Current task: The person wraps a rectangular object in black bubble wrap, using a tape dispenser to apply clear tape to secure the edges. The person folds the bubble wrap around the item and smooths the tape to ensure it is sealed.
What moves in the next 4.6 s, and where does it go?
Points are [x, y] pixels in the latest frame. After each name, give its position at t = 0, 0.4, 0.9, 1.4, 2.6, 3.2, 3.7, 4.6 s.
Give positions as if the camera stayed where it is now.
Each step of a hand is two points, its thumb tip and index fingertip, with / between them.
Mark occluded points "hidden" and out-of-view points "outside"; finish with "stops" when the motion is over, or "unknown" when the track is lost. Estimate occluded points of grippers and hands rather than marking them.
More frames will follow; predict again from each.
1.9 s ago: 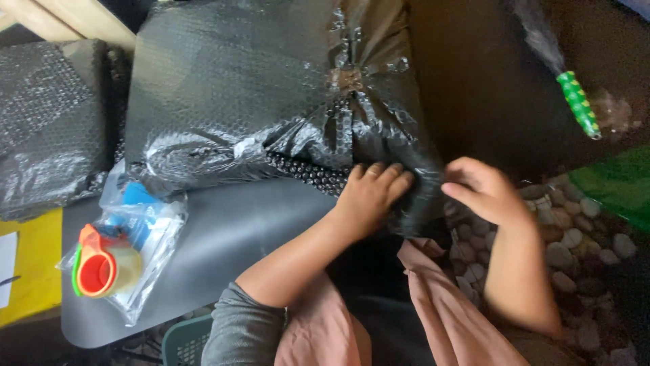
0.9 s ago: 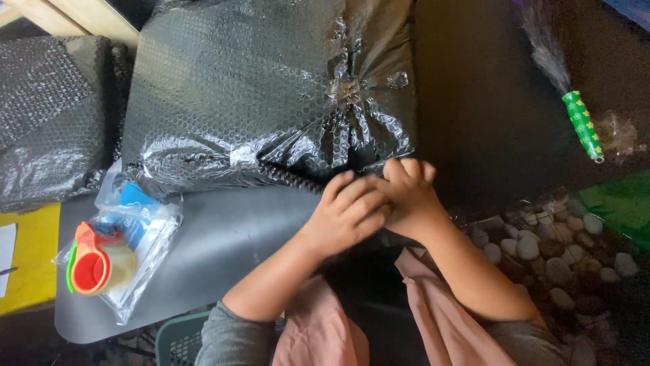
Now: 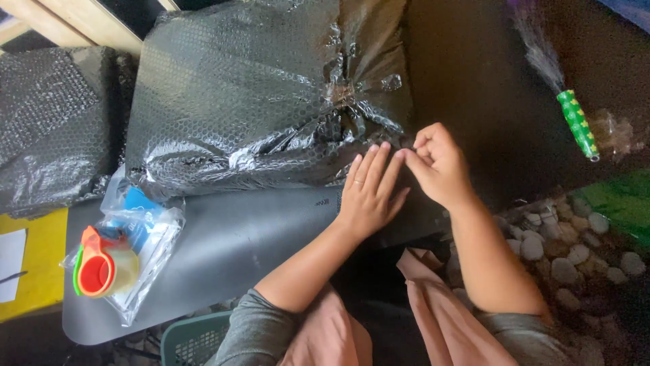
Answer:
large black bubble-wrapped package: [274, 97] [273, 99] [270, 104] [266, 98] [264, 92] [246, 136] [251, 144] [286, 129]
piece of clear tape: hidden hidden [565, 203] [402, 151] [371, 111] hidden hidden hidden
left hand: [407, 186]/[401, 153] [418, 186]/[407, 150] [431, 188]/[408, 146] [433, 185]/[408, 148] [358, 237]/[364, 220] [221, 269]/[205, 248] [303, 289]/[231, 246] [246, 218]/[210, 171]
right hand: [408, 151]/[419, 147] [603, 204]/[613, 202] [579, 198]/[581, 198] [406, 159]/[414, 148] [381, 129]/[388, 102] [346, 299]/[333, 240] [369, 86]/[385, 88] [392, 152]/[392, 130]

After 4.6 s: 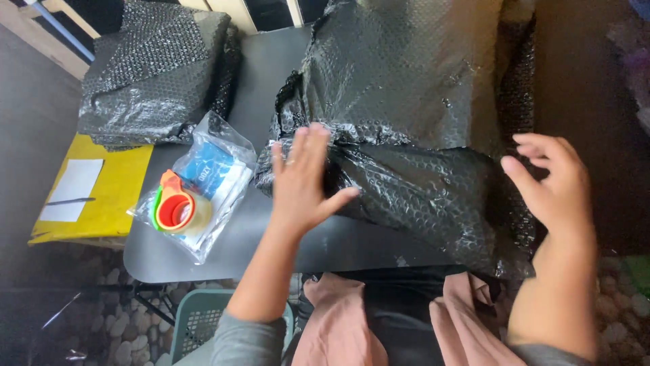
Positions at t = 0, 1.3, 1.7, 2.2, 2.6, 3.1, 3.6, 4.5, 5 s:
large black bubble-wrapped package: [406, 117] [419, 124] [412, 132] [402, 128] [406, 128] [397, 124] [405, 128] [411, 112] [406, 119]
left hand: [351, 189]/[327, 138] [276, 150]/[240, 129] [283, 188]/[268, 158] [309, 210]/[310, 197] [307, 238]/[298, 213] [342, 228]/[345, 211] [386, 216]/[386, 190] [400, 204]/[406, 186] [394, 209]/[397, 194]
right hand: [503, 164]/[511, 143] [417, 220]/[423, 215] [402, 245]/[402, 234] [403, 203]/[399, 195] [405, 228]/[405, 231] [394, 204]/[395, 206] [422, 244]/[419, 238] [418, 177]/[429, 176] [473, 205]/[472, 191]

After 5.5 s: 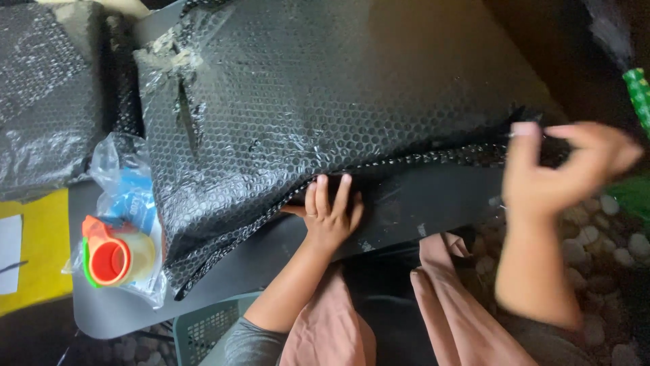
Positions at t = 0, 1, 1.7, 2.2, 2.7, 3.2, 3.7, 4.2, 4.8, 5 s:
large black bubble-wrapped package: [330, 91] [331, 100] [329, 96] [334, 94] [326, 77] [313, 81] [301, 86] [306, 84] [314, 93] [302, 100]
piece of clear tape: hidden hidden [340, 164] [331, 156] [381, 124] stops
left hand: [358, 194]/[354, 188] [354, 202]/[338, 189] [337, 211]/[318, 199] [260, 246]/[247, 234] [204, 258]/[207, 241] [240, 254]/[235, 251] [270, 244]/[265, 218] [249, 216]/[218, 209] [231, 221]/[220, 215] [227, 223]/[216, 217]
right hand: [527, 128]/[555, 139] [584, 199]/[587, 202] [339, 164]/[343, 160] [338, 167]/[338, 157] [326, 189]/[317, 172] [275, 239]/[270, 240] [263, 257]/[271, 261] [216, 210]/[228, 213] [552, 180]/[576, 175] [549, 204]/[548, 202]

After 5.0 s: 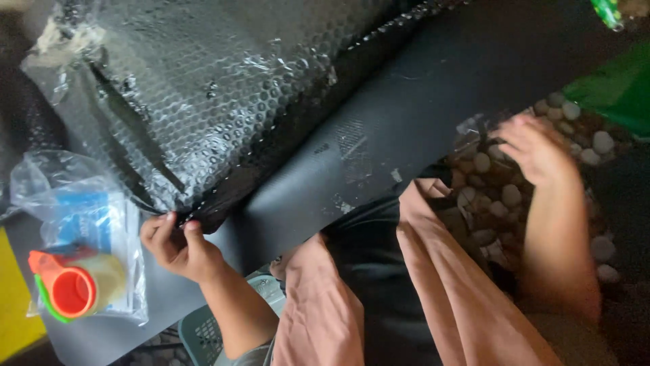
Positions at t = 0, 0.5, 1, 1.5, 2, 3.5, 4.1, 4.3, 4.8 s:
large black bubble-wrapped package: [229, 61] [234, 68] [211, 63] [204, 61] [214, 48] [235, 56] [241, 48] stops
piece of clear tape: [474, 127] [452, 125] [195, 213] [202, 208] hidden hidden hidden hidden hidden
left hand: [188, 221]/[173, 218] [195, 219]/[181, 215] [204, 213]/[186, 207] [203, 214]/[186, 207] [243, 226]/[206, 232] [385, 172]/[392, 158] [391, 212]/[387, 214] [414, 170]/[406, 171] [416, 154]/[403, 154]
right hand: [518, 119]/[516, 118] [461, 136]/[458, 144] [193, 205]/[207, 211] [212, 226]/[205, 225] [226, 219]/[183, 195] [447, 165]/[444, 161] [401, 175]/[372, 151] [397, 162]/[390, 147] [397, 144]/[432, 132]

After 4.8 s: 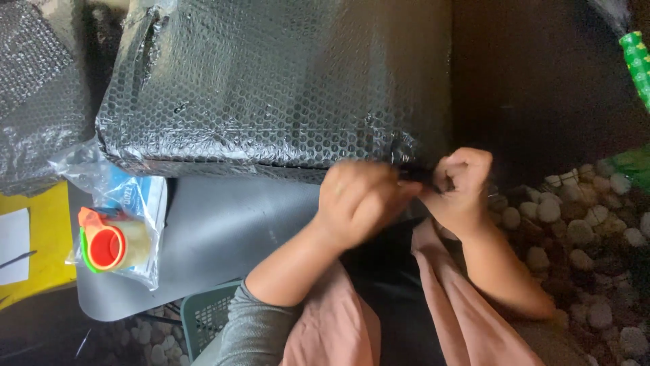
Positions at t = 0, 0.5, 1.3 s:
piece of clear tape: [487, 189] [487, 189] [499, 222]
left hand: [413, 195]/[401, 191] [417, 201]/[419, 179] [442, 218]/[438, 192]
right hand: [406, 181]/[439, 177] [553, 170]/[574, 167] [518, 209]/[516, 219]

